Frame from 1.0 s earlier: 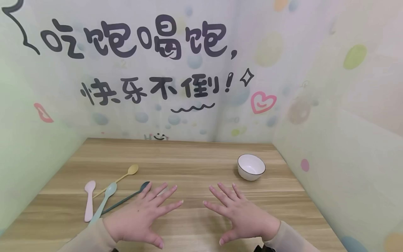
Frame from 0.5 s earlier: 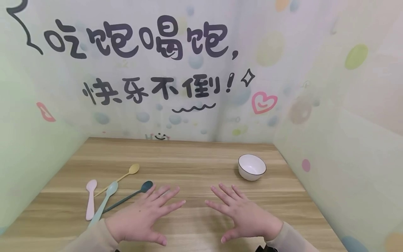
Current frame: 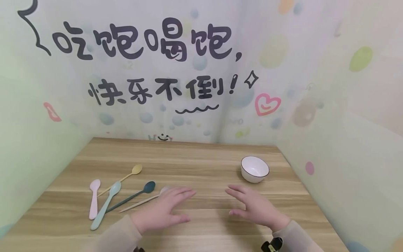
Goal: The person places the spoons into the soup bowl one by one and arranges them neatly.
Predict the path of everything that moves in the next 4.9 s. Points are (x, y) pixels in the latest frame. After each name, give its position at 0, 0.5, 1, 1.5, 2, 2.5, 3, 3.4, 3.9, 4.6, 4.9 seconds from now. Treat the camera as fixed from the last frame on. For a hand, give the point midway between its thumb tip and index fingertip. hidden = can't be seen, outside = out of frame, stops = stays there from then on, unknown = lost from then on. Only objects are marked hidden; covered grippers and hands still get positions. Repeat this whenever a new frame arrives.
white bowl with dark rim: (254, 169) (254, 169) (254, 169) (254, 169) (254, 169) (249, 169) (236, 171) (227, 173) (219, 175) (208, 177) (203, 178)
left hand: (194, 204) (213, 186) (228, 177) (237, 176) (237, 177) (236, 178) (226, 173) (218, 172) (210, 173) (199, 175) (195, 178)
right hand: (227, 201) (242, 187) (257, 174) (265, 166) (261, 169) (256, 171) (242, 172) (234, 174) (226, 176) (215, 178) (210, 179)

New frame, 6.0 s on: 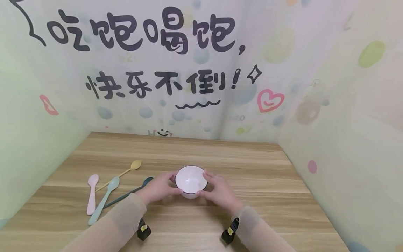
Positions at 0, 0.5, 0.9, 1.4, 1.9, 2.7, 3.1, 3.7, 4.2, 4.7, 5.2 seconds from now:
left hand: (183, 184) (182, 185) (177, 183) (148, 182) (137, 193) (139, 197) (140, 199) (140, 200) (140, 201) (140, 199) (137, 195)

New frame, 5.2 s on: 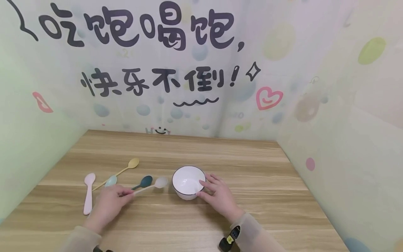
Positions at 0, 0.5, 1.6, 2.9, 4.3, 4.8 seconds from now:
light gray spoon: (144, 190) (146, 182) (162, 174) (178, 174) (186, 174) (187, 174)
left hand: (135, 194) (138, 186) (153, 174) (171, 168) (182, 165) (185, 163)

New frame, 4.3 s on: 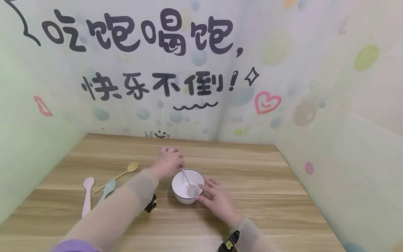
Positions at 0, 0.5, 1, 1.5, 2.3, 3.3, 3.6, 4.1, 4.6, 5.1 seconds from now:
dark teal spoon: (142, 189) (142, 189) (142, 189) (142, 189) (142, 189) (142, 189) (142, 189) (142, 189) (131, 196) (132, 195)
left hand: (182, 169) (184, 166) (185, 165) (183, 164) (169, 164) (139, 177) (133, 182) (130, 189) (128, 197) (129, 197)

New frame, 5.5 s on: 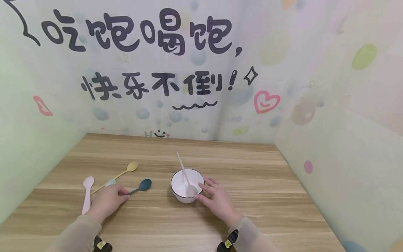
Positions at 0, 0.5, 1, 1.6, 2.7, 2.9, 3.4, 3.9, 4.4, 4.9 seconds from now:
dark teal spoon: (131, 193) (132, 193) (132, 192) (135, 189) (147, 174) (152, 172) (165, 172) (174, 175) (177, 177) (180, 179)
left hand: (128, 196) (128, 196) (128, 196) (131, 193) (144, 176) (149, 174) (161, 173) (169, 175) (174, 177) (176, 177)

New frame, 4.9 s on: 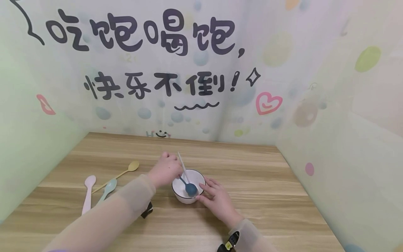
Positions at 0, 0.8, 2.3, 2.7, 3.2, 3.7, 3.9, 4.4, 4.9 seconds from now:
left hand: (178, 178) (182, 178) (183, 172) (179, 169) (171, 170) (161, 173) (156, 173) (138, 175) (122, 176)

